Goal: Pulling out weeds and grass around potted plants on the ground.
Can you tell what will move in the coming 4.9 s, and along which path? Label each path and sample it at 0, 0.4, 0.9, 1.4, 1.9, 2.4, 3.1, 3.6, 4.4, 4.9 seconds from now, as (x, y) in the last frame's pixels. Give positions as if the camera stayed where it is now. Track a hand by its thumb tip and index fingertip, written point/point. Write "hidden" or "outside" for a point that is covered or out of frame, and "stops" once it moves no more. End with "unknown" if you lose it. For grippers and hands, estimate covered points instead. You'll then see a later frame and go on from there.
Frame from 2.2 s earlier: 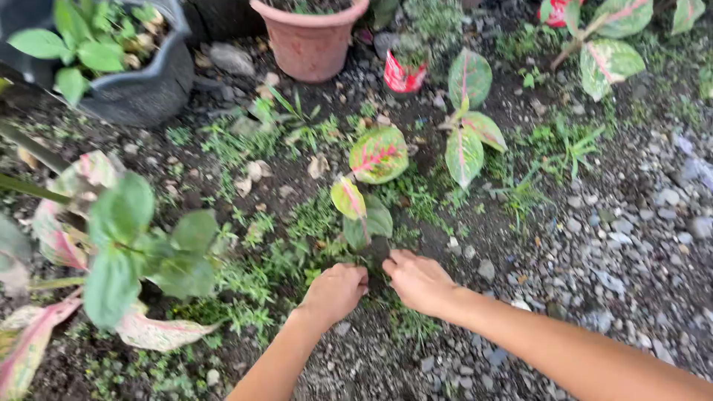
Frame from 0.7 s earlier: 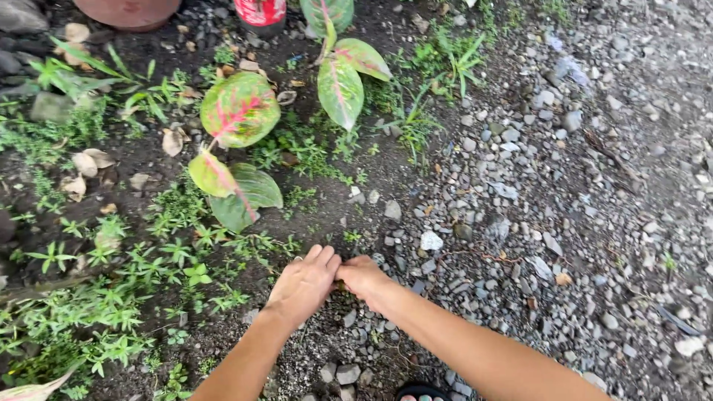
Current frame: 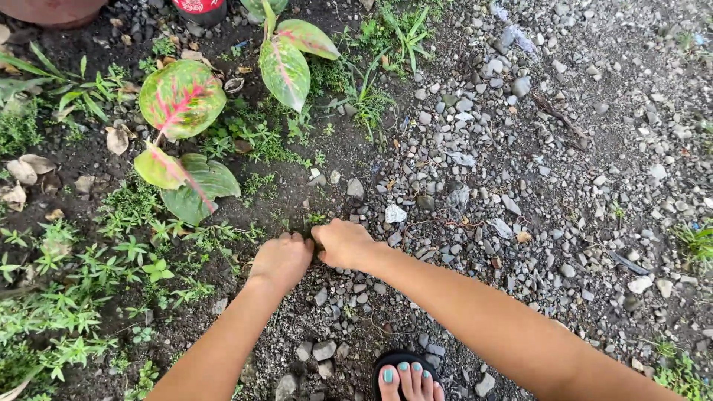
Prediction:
small dark green grass tuft: (315, 252) (316, 260) (279, 265) (269, 248) (262, 255) (223, 305) stops
left hand: (298, 255)/(298, 252) (301, 270)/(299, 269) (253, 260)/(246, 262) (274, 272)/(255, 261) (276, 277)/(266, 278) (269, 247)/(262, 256) (179, 262)/(164, 265) (181, 305)/(175, 314) (140, 337)/(114, 335) (99, 367)/(94, 373)
right hand: (323, 255)/(323, 245) (320, 277)/(325, 252) (290, 273)/(290, 236) (282, 262)/(285, 235) (291, 260)/(295, 259) (312, 222)/(327, 225) (243, 235)/(265, 236) (228, 293)/(224, 261) (221, 284)/(241, 286) (169, 301)/(191, 279)

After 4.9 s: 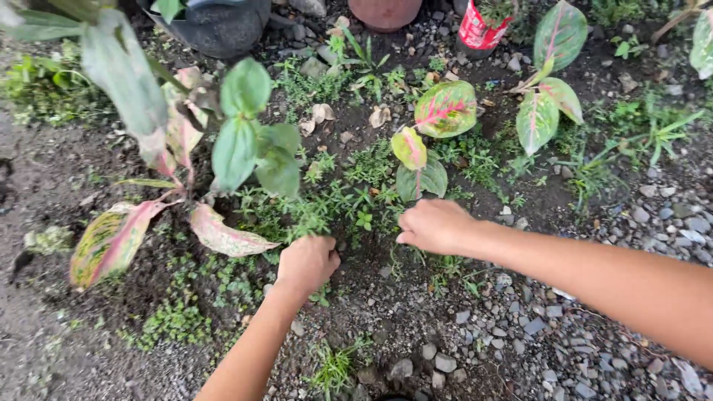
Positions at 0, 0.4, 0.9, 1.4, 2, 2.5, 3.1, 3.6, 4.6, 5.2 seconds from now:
bright green grass clump: (333, 369) (333, 369) (318, 361) (328, 361) (324, 348) (332, 305) (349, 232) stops
left hand: (332, 255)/(325, 257) (307, 295)/(314, 278) (342, 264)/(321, 233) (321, 394)/(315, 352) (325, 360)/(316, 347) (320, 311)/(310, 295) (294, 275)/(279, 240) (211, 296)/(194, 279) (238, 253)/(219, 235) (227, 248)/(226, 243)
right hand: (400, 242)/(417, 237) (335, 313)/(347, 301) (316, 390)/(335, 367) (336, 361)/(343, 359) (330, 353)/(332, 352) (325, 300)/(331, 299) (338, 227)/(354, 222) (272, 287)/(280, 282) (277, 238)/(278, 220) (271, 221)/(264, 218)

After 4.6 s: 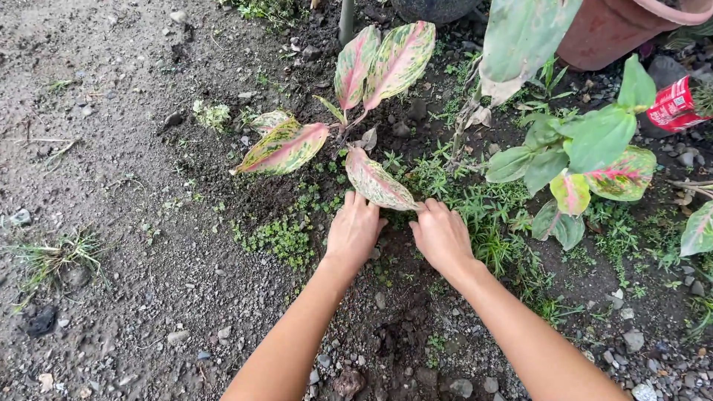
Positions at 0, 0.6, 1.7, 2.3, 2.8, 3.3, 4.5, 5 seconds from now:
left hand: (382, 224)/(374, 201) (370, 215)/(369, 209) (380, 222)/(389, 204) (346, 225)/(346, 194) (332, 205)/(331, 200) (324, 246)/(321, 228) (270, 252)/(273, 242) (366, 260)/(376, 232)
right hand: (415, 226)/(421, 210) (411, 207)/(404, 202) (406, 233)/(412, 201) (378, 235)/(377, 224) (365, 239)/(361, 219) (342, 249)/(337, 229) (334, 226)/(328, 231) (420, 221)/(424, 219)

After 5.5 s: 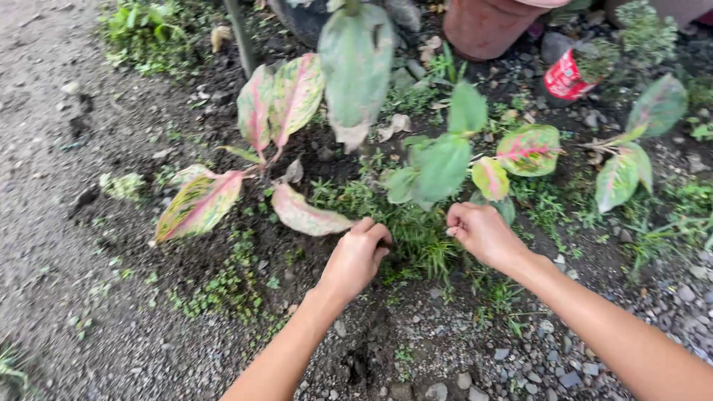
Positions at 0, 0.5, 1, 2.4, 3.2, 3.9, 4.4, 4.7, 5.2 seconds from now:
bright green grass clump: (432, 251) (441, 235) (507, 264) outside outside (676, 391) stops
handful of small leafy weeds: hidden hidden hidden hidden (432, 192) (432, 192) (428, 176) (438, 173) (462, 168)
left hand: (384, 252)/(385, 242) (421, 228)/(428, 220) (494, 271)/(503, 245) outside (442, 192)/(445, 189) (439, 176)/(445, 171) (431, 169)/(434, 159) (425, 175)/(432, 165) (446, 156)/(447, 150)
right hand: (452, 231)/(454, 225) (460, 240)/(448, 223) (517, 273)/(521, 264) outside (488, 238)/(485, 237) (467, 188)/(468, 158) (449, 179)/(445, 173) (461, 172)/(459, 166) (479, 195)/(478, 187)

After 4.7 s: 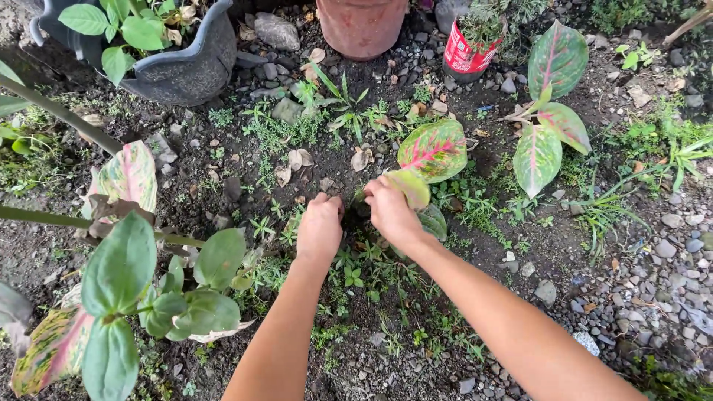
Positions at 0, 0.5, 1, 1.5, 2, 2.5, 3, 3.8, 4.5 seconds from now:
handful of small leafy weeds: (355, 207) (367, 203) (371, 210) (355, 260) (355, 260) (392, 241) (476, 265) (657, 373) (657, 373)
left hand: (333, 221)/(338, 207) (345, 195)/(346, 188) (345, 192)/(349, 189) (351, 268)/(345, 248) (313, 249)/(319, 243) (357, 222)/(361, 219) (462, 269)/(464, 262) outside (374, 288)/(364, 243)
right hand: (374, 203)/(368, 198) (394, 228)/(391, 219) (403, 218)/(398, 208) (388, 238)/(374, 232) (381, 251)/(366, 248) (399, 248)/(394, 236) (478, 275)/(477, 260) outside (414, 309)/(397, 255)

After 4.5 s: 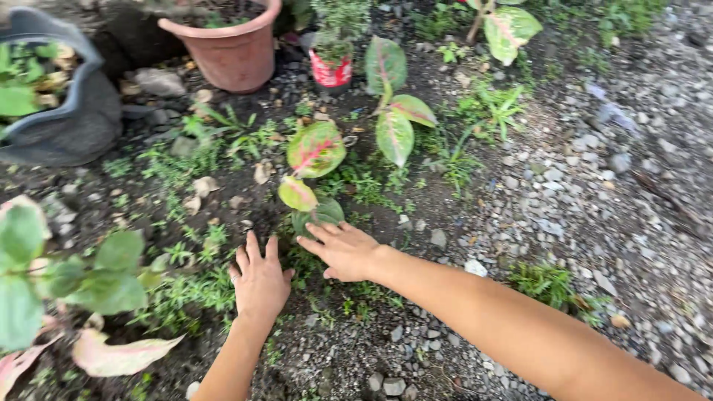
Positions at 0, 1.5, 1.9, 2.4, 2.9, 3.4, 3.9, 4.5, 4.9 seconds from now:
left hand: (291, 274)/(271, 238) (170, 300)/(166, 293) (205, 295)/(207, 278) (213, 285)/(216, 271) (208, 291)/(203, 277) (210, 276)/(216, 262) (213, 251)/(209, 243) (192, 291)/(187, 283) (149, 284)/(137, 267)
right hand: (328, 277)/(300, 237) (253, 263)/(243, 263) (260, 214)/(262, 207) (236, 266)/(227, 251) (239, 231)/(247, 232) (233, 243)/(227, 237) (210, 228)/(210, 222) (172, 256)/(157, 239) (168, 246)/(165, 236)

